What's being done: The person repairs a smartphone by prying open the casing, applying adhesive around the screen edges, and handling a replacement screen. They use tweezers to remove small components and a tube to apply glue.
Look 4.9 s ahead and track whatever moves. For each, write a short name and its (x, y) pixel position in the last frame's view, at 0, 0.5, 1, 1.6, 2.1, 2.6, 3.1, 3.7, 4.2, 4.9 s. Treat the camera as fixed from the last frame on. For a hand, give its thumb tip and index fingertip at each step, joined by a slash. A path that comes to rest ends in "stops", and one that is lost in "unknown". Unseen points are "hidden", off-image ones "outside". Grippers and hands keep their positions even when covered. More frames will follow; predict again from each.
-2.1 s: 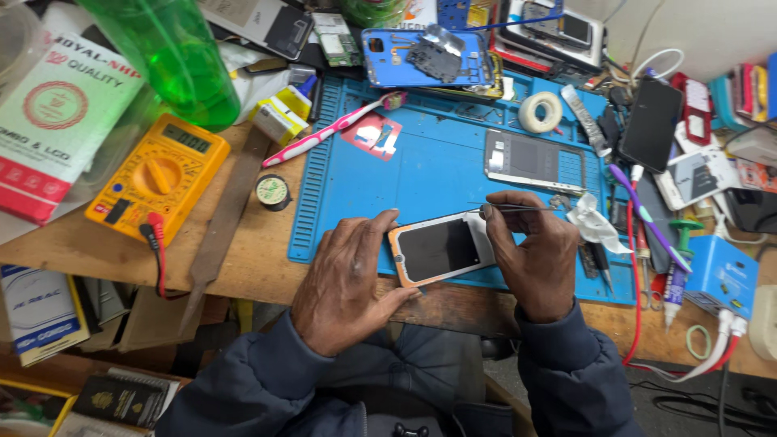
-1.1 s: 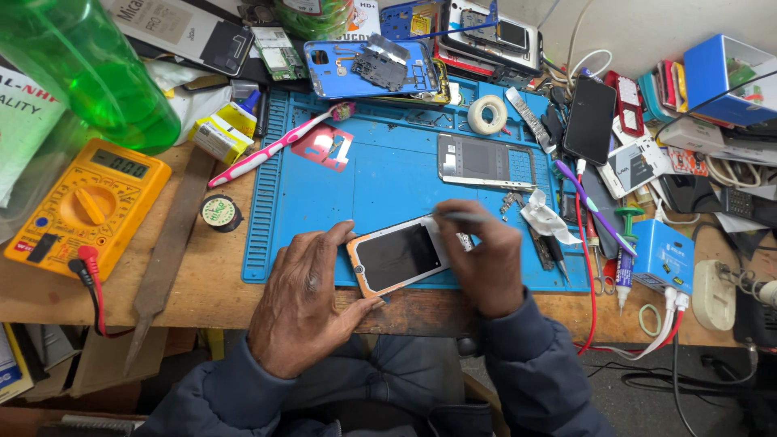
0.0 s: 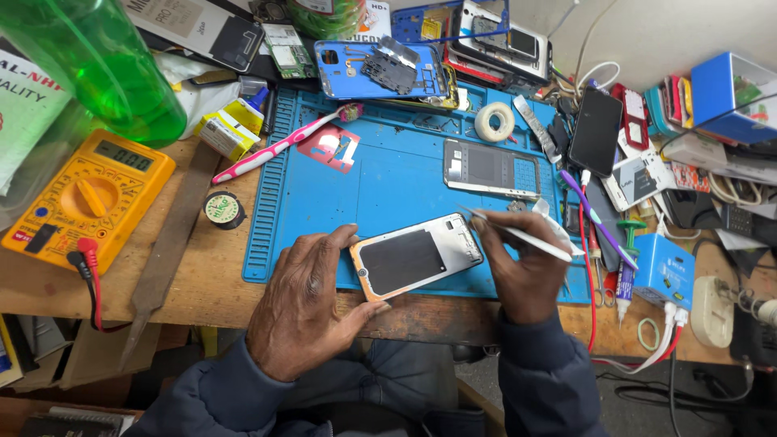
metal tweezers: (520, 234) (495, 253) (486, 255) (491, 250) (477, 213) (464, 206) (475, 194) (475, 200) (470, 208) (509, 204)
right hand: (475, 224)/(483, 214) (463, 236)/(466, 218) (452, 239)/(453, 222) (458, 235)/(458, 222) (449, 216)/(455, 205) (446, 210)/(450, 200) (447, 201)/(449, 191) (440, 208)/(446, 199) (438, 215)/(431, 210) (466, 204)/(471, 196)

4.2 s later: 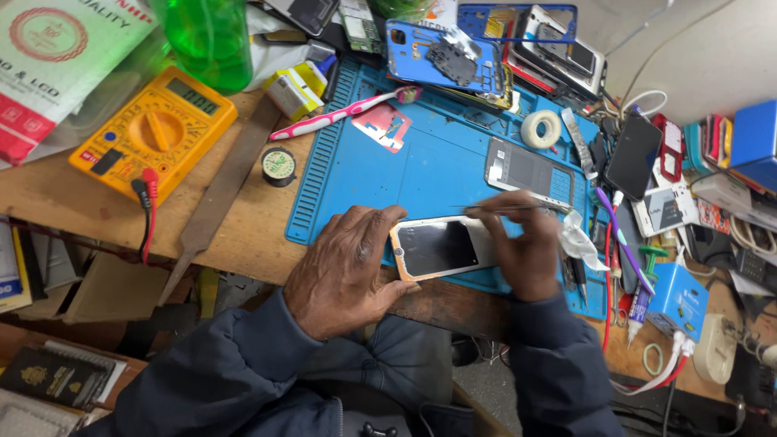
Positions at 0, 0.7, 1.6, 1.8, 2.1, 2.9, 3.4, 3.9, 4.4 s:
metal tweezers: (510, 209) (547, 212) (551, 205) (549, 212) (544, 220) (560, 233) (553, 229) (553, 249) (573, 269)
left hand: (408, 293)/(402, 212) (404, 290)/(400, 217) (403, 286)/(400, 216) (401, 289)/(397, 218) (404, 290)/(400, 219) (424, 301)/(417, 231) stops
right hand: (477, 211)/(471, 205) (504, 205)/(510, 199) (514, 207)/(528, 200) (519, 210)/(529, 208) (514, 216)/(526, 213) (527, 221)/(539, 218) (519, 223)/(531, 220) (522, 233)/(534, 232) (540, 254)/(550, 257)

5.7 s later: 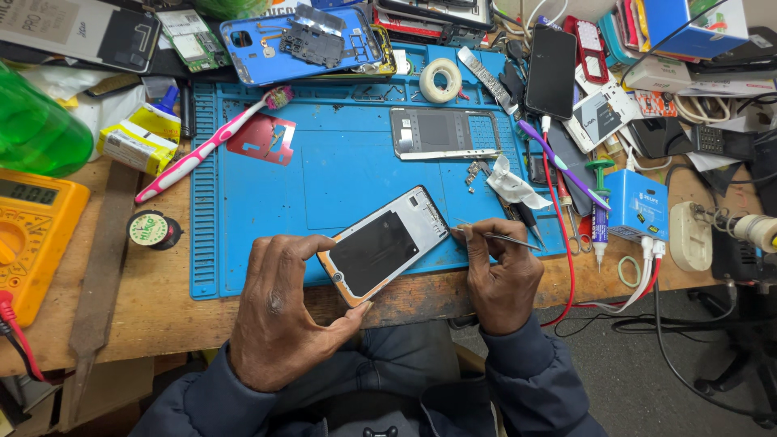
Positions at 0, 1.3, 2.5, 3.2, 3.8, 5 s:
phone frame with orange end and black panel: (385, 245) (387, 242) (383, 227) (359, 232) (376, 226) (374, 221)
metal tweezers: (498, 237) (485, 208) (370, 269) (494, 238) stops
crumpled white tissue: (512, 186) (512, 186) (512, 186) (507, 195) (296, 240) (326, 266)
left hand: (362, 308)/(327, 243) (357, 304)/(322, 242) (348, 306)/(249, 180) (330, 302)/(264, 186) (329, 306)/(249, 193) (327, 294)/(280, 191)
right hand: (468, 231)/(482, 229) (452, 197)/(463, 193) (342, 264)/(350, 259) (500, 219)/(512, 206) (329, 245)/(316, 234) (364, 315)/(345, 261)

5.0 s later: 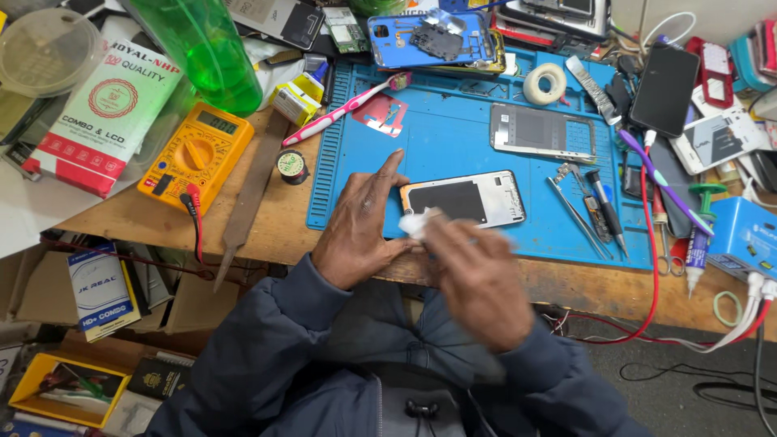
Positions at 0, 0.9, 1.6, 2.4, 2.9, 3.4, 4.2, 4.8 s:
phone frame with orange end and black panel: (461, 203) (459, 208) (503, 196) (486, 193) (455, 197) (462, 189) stops
crumpled white tissue: (419, 223) (494, 183) (631, 177) stops
yellow glue tube: (297, 100) (297, 100) (297, 100) (297, 100) (297, 100) (297, 100) (368, 172) (408, 248)
small blue glue cap: (321, 70) (321, 70) (321, 70) (321, 70) (321, 70) (321, 70) (388, 131) (401, 280)
left hand: (417, 247)/(399, 147) (415, 254)/(392, 149) (441, 244)/(464, 166) (428, 218)/(440, 141) (397, 219)/(403, 153) (71, 123)/(65, 98) (376, 226)/(361, 177) (418, 300)/(390, 225)
right hand: (446, 271)/(438, 218) (462, 227)/(497, 173) (609, 231)/(636, 196) (535, 217)/(541, 181) (484, 203)/(492, 161) (515, 204)/(528, 171) (428, 274)/(424, 228) (421, 245)/(425, 197)

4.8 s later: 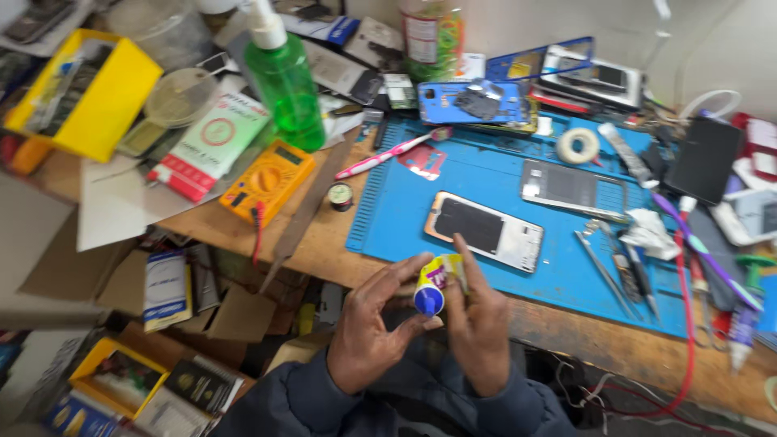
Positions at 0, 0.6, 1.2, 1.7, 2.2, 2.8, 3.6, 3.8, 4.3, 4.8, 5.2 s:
crumpled white tissue: (648, 233) (648, 233) (648, 233) (648, 233) (648, 233) (648, 233) (703, 251) (713, 254) (691, 299) (563, 368) (544, 216)
yellow glue tube: (438, 277) (468, 316) (496, 314) (490, 319) (499, 304) (572, 263) (766, 340) (767, 340) (719, 331) (659, 386) (690, 336)
small blue glue cap: (429, 306) (424, 327) (455, 328) (461, 311) (468, 295) (426, 254) (382, 211) stops
left hand: (440, 321)/(422, 252) (433, 333)/(434, 292) (465, 337)/(462, 296) (454, 326)/(466, 305) (464, 293)/(458, 283) (428, 250)/(430, 174) (687, 241)/(698, 241) (726, 253)/(728, 255) (705, 295)/(708, 290) (576, 335)/(557, 330) (552, 224)/(568, 240)
right hand: (452, 278)/(461, 236) (479, 325)/(484, 296) (503, 314)/(522, 286) (490, 338)/(501, 299) (496, 317)/(501, 283) (566, 271)/(575, 248) (769, 357)/outside (768, 353)/outside (726, 344)/(733, 317) (632, 390)/(668, 358) (663, 339)/(694, 317)

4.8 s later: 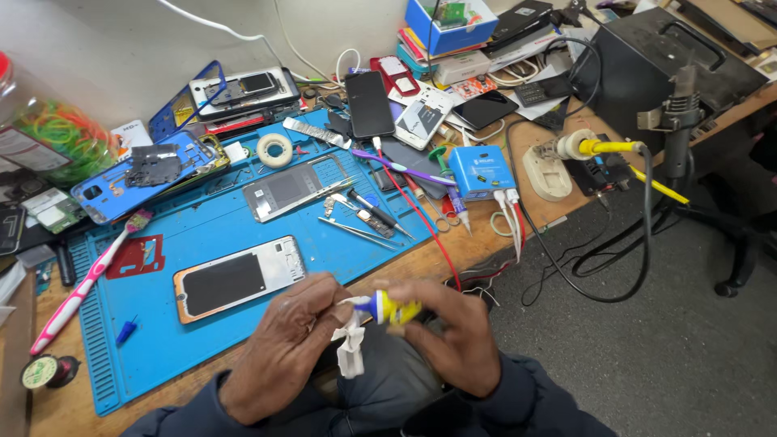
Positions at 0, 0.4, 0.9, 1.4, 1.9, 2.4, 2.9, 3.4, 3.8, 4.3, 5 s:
phone frame with orange end and black panel: (239, 279) (239, 279) (239, 279) (239, 279) (239, 279) (239, 279) (227, 277) (162, 269) stops
crumpled white tissue: (351, 340) (259, 230) (306, 238) (292, 249) (289, 256) (47, 253) (15, 269) stops
yellow glue tube: (396, 308) (406, 248) (344, 238) (326, 259) (322, 262) (338, 240) (312, 247) (291, 254) (206, 267) (161, 281) (164, 282)
left hand: (341, 309)/(332, 313) (269, 233)/(289, 238) (301, 232)/(302, 219) (287, 242)/(300, 234) (281, 247)/(289, 240) (4, 269)/(12, 242) (201, 320)/(150, 236) (57, 287)/(125, 218) (62, 294)/(143, 223) (58, 300)/(141, 225) (58, 301)/(140, 226)
right hand: (394, 320)/(392, 282) (397, 262)/(403, 232) (352, 238)/(346, 217) (331, 256)/(326, 239) (324, 263)/(322, 241) (333, 258)/(340, 230) (313, 250)/(312, 229) (299, 254)/(294, 237) (210, 291)/(197, 252) (170, 298)/(152, 265) (173, 299)/(155, 266)

